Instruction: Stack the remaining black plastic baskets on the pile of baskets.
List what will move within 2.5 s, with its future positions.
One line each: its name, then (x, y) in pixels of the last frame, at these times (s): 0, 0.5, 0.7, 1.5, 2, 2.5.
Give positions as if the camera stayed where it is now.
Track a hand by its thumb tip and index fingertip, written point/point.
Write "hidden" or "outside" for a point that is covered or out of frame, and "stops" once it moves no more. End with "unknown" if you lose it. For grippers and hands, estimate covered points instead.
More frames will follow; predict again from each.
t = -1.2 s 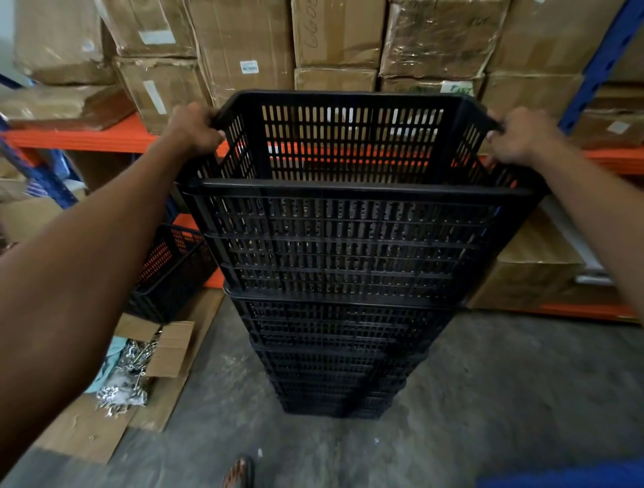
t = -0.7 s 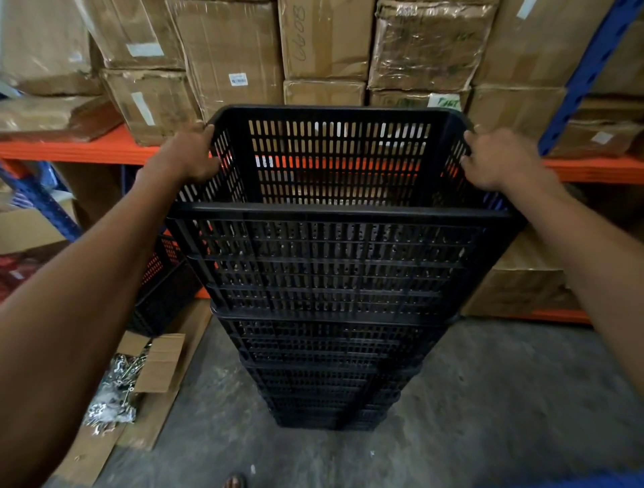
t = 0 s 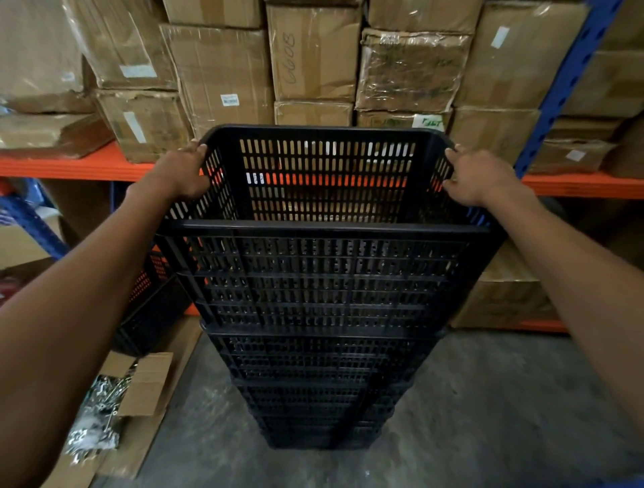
black plastic basket: (327, 229) (330, 231) (340, 245) (340, 245) hidden hidden
left hand: (203, 178)/(199, 141) (212, 179)/(204, 157) (169, 147)/(168, 152) outside (44, 318)/(40, 320) (100, 317)/(89, 324)
right hand: (443, 183)/(449, 148) (434, 175)/(452, 144) (387, 109)/(406, 103) (13, 266)/(35, 252) (116, 263)/(122, 258) (163, 264)/(169, 250)

